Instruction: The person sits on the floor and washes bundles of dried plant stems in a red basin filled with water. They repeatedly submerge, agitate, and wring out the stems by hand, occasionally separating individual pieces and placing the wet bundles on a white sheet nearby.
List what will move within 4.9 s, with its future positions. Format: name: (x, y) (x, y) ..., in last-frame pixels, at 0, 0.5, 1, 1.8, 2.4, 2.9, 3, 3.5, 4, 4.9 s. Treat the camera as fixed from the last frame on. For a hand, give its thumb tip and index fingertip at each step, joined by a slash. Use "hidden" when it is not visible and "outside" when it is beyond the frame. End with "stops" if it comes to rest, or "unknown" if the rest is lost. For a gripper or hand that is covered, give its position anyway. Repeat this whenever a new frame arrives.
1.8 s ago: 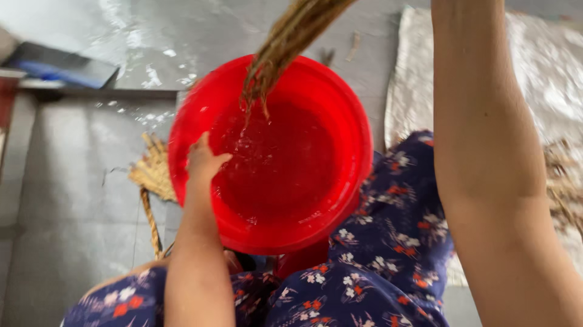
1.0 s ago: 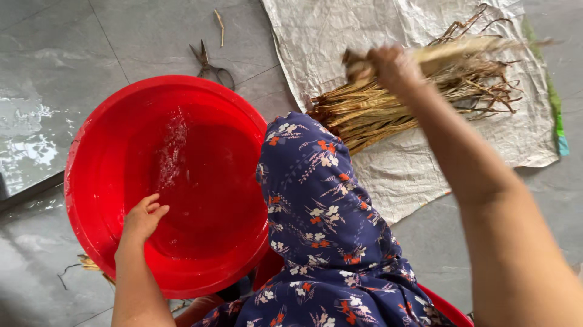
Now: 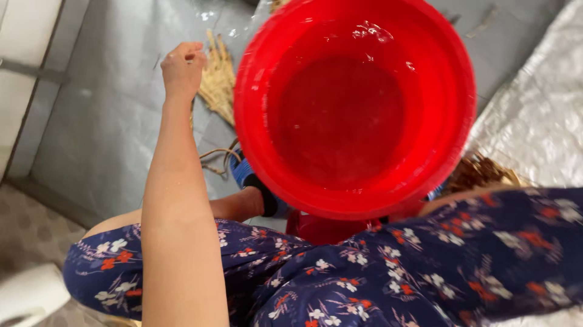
bundle of tan dried plant stems: (219, 82) (219, 82) (212, 81) (209, 89) (208, 87) (157, 59) (152, 46) (380, 74) (377, 93) (382, 105)
left hand: (200, 55)/(198, 49) (241, 107)/(230, 114) (255, 113)/(237, 122) (229, 107)/(219, 120) (247, 129)/(217, 124) (165, 55)/(168, 55) (165, 43)/(170, 43) (370, 148)/(349, 98) (324, 112)/(320, 109) (329, 116)/(322, 122)
right hand: (503, 163)/(513, 137) (385, 94)/(377, 62) (321, 134)/(319, 122) (323, 136)/(322, 126) (321, 137)/(322, 127) (311, 120)/(309, 109) (312, 113)/(309, 104) (369, 94)/(359, 96) (360, 122)/(359, 126) (366, 131)/(364, 137)

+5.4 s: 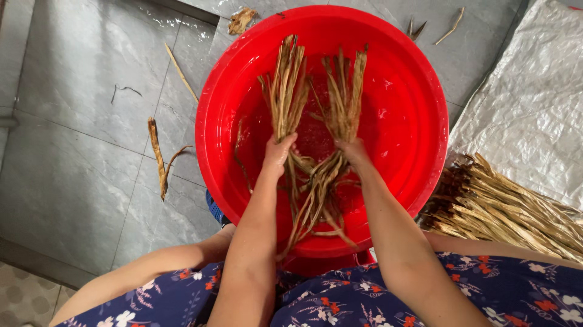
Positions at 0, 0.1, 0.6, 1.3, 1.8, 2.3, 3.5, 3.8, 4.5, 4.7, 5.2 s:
bundle of tan dried plant stems: (343, 127) (353, 132) (371, 131) (344, 137) (330, 137) (331, 147) (302, 137) (326, 147) (312, 138) (302, 139) (332, 132)
smaller bundle of tan dried plant stems: (285, 114) (282, 113) (113, 89) (180, 181) (184, 194) stops
left hand: (298, 135)/(295, 135) (287, 131)/(284, 129) (83, 48)/(80, 51) (177, 165)/(167, 163) (291, 138)/(288, 136) (315, 126)/(307, 128) (285, 110)/(297, 102) (308, 111)/(308, 114) (299, 108)/(311, 105) (287, 101)/(312, 95) (308, 121)/(308, 127)
right hand: (335, 137)/(336, 138) (348, 136)/(350, 137) (377, 123)/(387, 119) (341, 142)/(340, 141) (321, 144)/(315, 137) (332, 122)/(348, 115) (286, 113)/(302, 87) (334, 95)/(339, 97) (308, 103)/(321, 87) (288, 113)/(303, 92) (369, 111)/(351, 120)

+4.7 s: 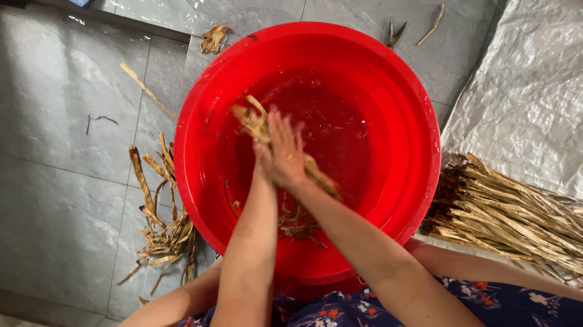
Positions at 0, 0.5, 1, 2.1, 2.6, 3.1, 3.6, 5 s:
bundle of tan dried plant stems: (284, 156) (315, 143) (300, 130) (288, 121) (284, 119) (278, 120) (259, 119) (265, 114)
left hand: (263, 116)/(290, 106) (288, 137)/(290, 138) (287, 129)/(301, 126) (276, 124)/(274, 124) (283, 135)/(285, 132) (294, 129)/(294, 129) (272, 148)/(283, 138) (290, 152)/(287, 143)
right hand: (265, 134)/(279, 107) (351, 119)/(334, 127) (298, 128)/(298, 135) (302, 145)/(302, 135) (299, 129)/(303, 117) (318, 122)/(322, 110) (275, 148)/(284, 130) (293, 138)/(297, 137)

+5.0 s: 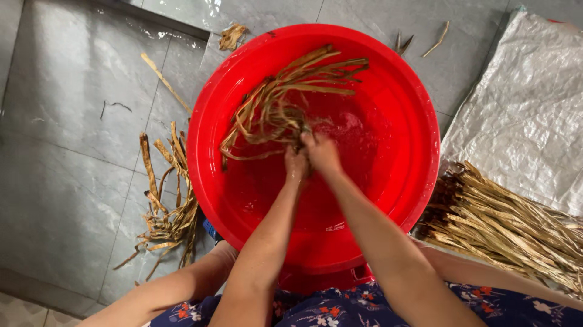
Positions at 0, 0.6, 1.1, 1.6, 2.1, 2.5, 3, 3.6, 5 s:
bundle of tan dried plant stems: (282, 111) (302, 153) (304, 155) (310, 167) (341, 135) (368, 191) (363, 245) (400, 276) (377, 274)
left hand: (303, 150)/(300, 141) (340, 202)/(330, 193) (310, 154)/(297, 149) (305, 155)/(308, 152) (340, 142)/(333, 118) (349, 184)/(353, 136) (358, 265)/(362, 215) (384, 315)/(398, 285) (371, 273)/(367, 242)
right hand: (308, 135)/(311, 136) (313, 178)/(321, 175) (308, 206)/(307, 202) (321, 149)/(323, 162) (351, 106)/(333, 96) (383, 195)/(371, 164) (391, 228)/(379, 198) (468, 223)/(437, 194) (415, 278)/(385, 214)

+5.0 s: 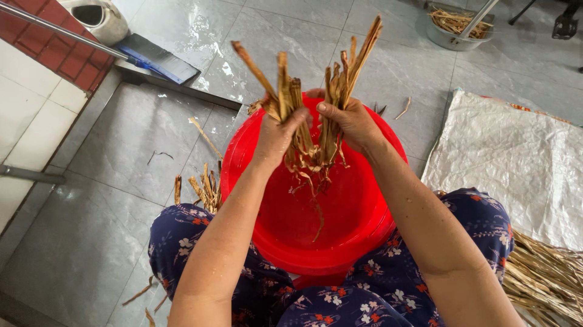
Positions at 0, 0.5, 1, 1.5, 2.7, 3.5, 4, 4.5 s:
bundle of tan dried plant stems: (314, 127) (310, 125) (314, 125) (297, 125) (305, 132) (307, 135) (315, 145) (309, 156)
left hand: (307, 111)/(307, 106) (315, 116)/(313, 102) (313, 116)/(312, 108) (288, 96)/(289, 93) (322, 116)/(317, 106) (325, 123)/(323, 115) (333, 136)/(336, 134) (330, 141)/(331, 136)
right hand: (321, 105)/(313, 97) (329, 98)/(312, 98) (322, 101)/(325, 105) (322, 112)/(318, 116) (316, 136)/(312, 114) (344, 90)/(351, 66) (329, 100)/(330, 79) (325, 116)/(320, 91)

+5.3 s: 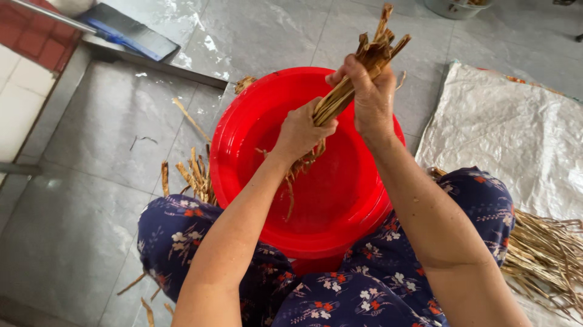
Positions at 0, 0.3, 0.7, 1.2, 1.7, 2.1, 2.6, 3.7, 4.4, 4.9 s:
bundle of tan dried plant stems: (339, 98) (370, 83) (383, 67) (305, 131) (302, 152) (326, 55) (315, 109) (323, 68) (376, 72) (404, 75)
left hand: (332, 124)/(325, 114) (322, 129)/(313, 120) (251, 136)/(242, 111) (282, 163)/(294, 143) (286, 174)/(286, 175) (331, 93)/(320, 65) (298, 145)/(284, 110) (333, 97)/(327, 91) (277, 166)/(275, 160) (315, 169)/(317, 159)
right hand: (357, 53)/(352, 60) (424, 22)/(420, 33) (459, 36)/(453, 40) (315, 155)/(318, 152) (308, 166)/(310, 166) (320, 21)/(318, 27) (325, 95)/(325, 94) (310, 33)/(317, 35) unknown

